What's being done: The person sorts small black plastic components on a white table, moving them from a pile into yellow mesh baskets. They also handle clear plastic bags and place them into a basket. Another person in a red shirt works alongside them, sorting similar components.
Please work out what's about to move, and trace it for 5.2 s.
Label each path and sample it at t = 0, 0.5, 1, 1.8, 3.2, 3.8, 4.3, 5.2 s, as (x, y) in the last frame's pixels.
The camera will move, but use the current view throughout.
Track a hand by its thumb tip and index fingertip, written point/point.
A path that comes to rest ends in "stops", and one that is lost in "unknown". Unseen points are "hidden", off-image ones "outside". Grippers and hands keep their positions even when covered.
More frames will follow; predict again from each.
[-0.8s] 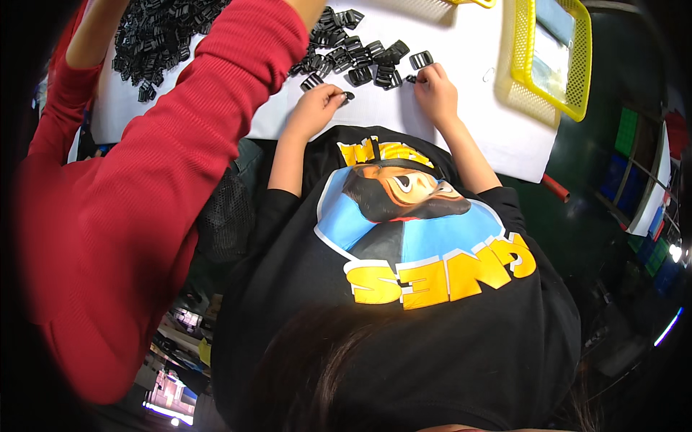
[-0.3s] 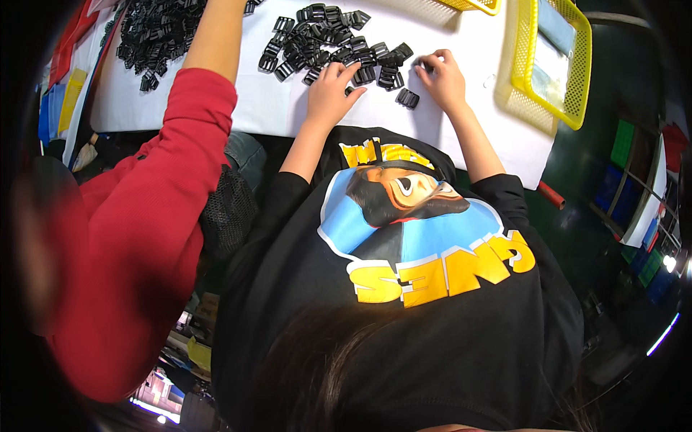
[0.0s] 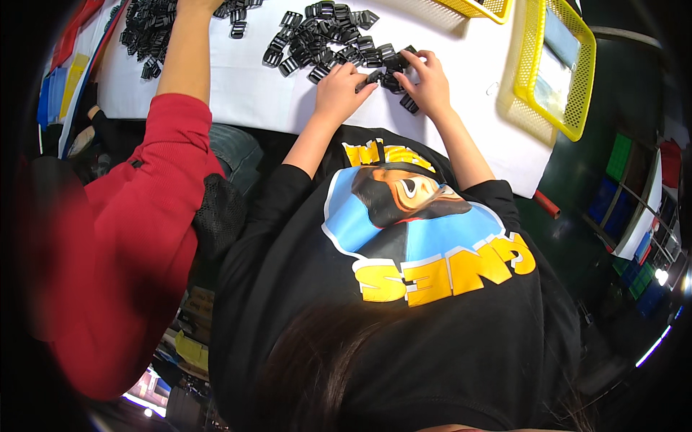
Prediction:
black plastic buckle: (412, 56) (437, 69) (443, 61) (453, 47) stops
black plastic buckle: hidden hidden hidden hidden hidden (372, 55) (403, 33) (406, 31)
black plastic buckle: (372, 78) (374, 87) (371, 85) (354, 97) stops
black plastic buckle: (398, 60) (398, 60) (411, 62) (414, 60) (394, 86) hidden hidden hidden
left hand: (373, 88)/(364, 77) (370, 84)/(362, 82) (367, 102)/(367, 95) (370, 72)/(365, 63) (309, 84)/(301, 79) (344, 82)/(333, 70) (328, 99)/(330, 77) (299, 73)/(290, 67)
right hand: (401, 73)/(407, 57) (444, 67)/(450, 61) (410, 68)/(410, 56) (415, 68)/(416, 62) (401, 89)/(398, 78) (372, 58)/(377, 51) (401, 41)/(401, 31) (345, 62)/(345, 49)

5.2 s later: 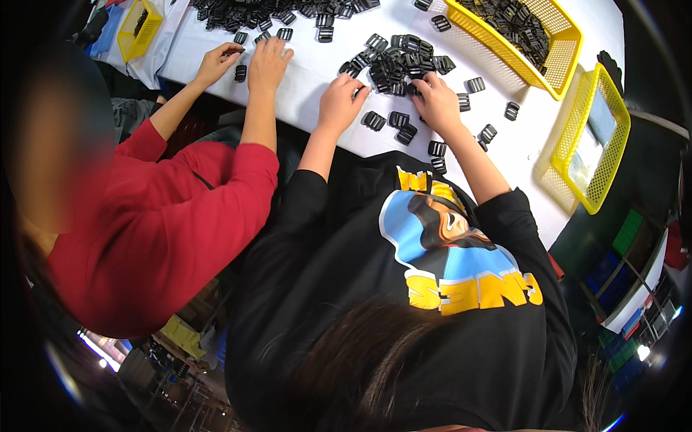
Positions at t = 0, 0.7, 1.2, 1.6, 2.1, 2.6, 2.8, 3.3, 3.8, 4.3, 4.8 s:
black plastic buckle: hidden (426, 76) (429, 78) (462, 92) hidden hidden hidden hidden hidden hidden hidden
black plastic buckle: hidden hidden hidden (349, 74) (347, 76) (362, 85) hidden hidden hidden hidden hidden
left hand: (370, 96)/(362, 87) (390, 117)/(392, 98) (379, 85)/(373, 72) (365, 89)/(364, 89) (355, 78)/(341, 72) (376, 81)/(369, 69) (398, 72)/(393, 56) (363, 73)/(366, 68) (377, 78)/(379, 70) (383, 72)/(376, 55) (424, 63)/(414, 42)
right hand: (414, 98)/(417, 85) (424, 100)/(418, 86) (429, 88)/(431, 78) (461, 95)/(464, 91) (428, 87)/(437, 83) (441, 74)/(449, 57) (442, 69)/(452, 58) (435, 71)/(445, 58) (436, 61)/(441, 47) (426, 88)/(421, 81) (427, 50)/(433, 49)

